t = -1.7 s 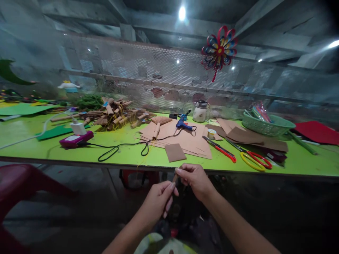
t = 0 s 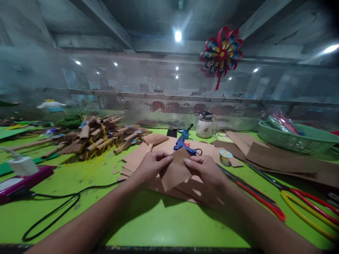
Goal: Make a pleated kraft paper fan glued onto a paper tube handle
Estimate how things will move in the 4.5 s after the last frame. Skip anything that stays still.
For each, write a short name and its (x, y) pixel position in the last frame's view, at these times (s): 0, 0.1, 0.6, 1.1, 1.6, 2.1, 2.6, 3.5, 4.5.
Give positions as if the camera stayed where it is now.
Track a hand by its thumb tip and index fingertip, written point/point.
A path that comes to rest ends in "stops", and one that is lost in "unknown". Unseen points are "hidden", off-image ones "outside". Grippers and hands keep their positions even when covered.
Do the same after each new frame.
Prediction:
brown paper tube: (169, 154) (171, 154) (176, 156) stops
small kraft paper square: (175, 170) (177, 173) (185, 182) (181, 179) (186, 193) (179, 189) (182, 184) (186, 179) (190, 185)
left hand: (176, 158)/(174, 164) (176, 161)/(173, 167) (180, 164)/(177, 174) (181, 153)/(180, 165) (189, 176)/(184, 184) (181, 172)/(175, 177) (180, 166)/(177, 174) (182, 163)/(179, 160) (188, 169)/(184, 178)
right hand: (185, 161)/(185, 169) (187, 161)/(190, 169) (190, 165)/(193, 167) (188, 166)/(187, 170) (186, 167)/(184, 166) (184, 177)/(183, 173) (187, 168)/(191, 170) (190, 164)/(189, 158) (192, 166)/(190, 162)

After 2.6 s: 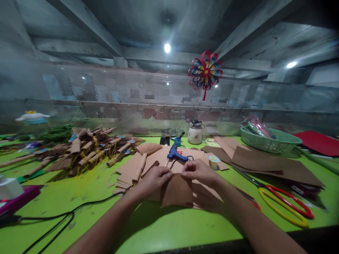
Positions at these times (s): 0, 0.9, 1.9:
left hand: (174, 174)/(171, 182) (176, 172)/(173, 169) (181, 177)/(179, 185)
right hand: (181, 176)/(184, 177) (183, 172)/(182, 166) (185, 174)/(183, 170)

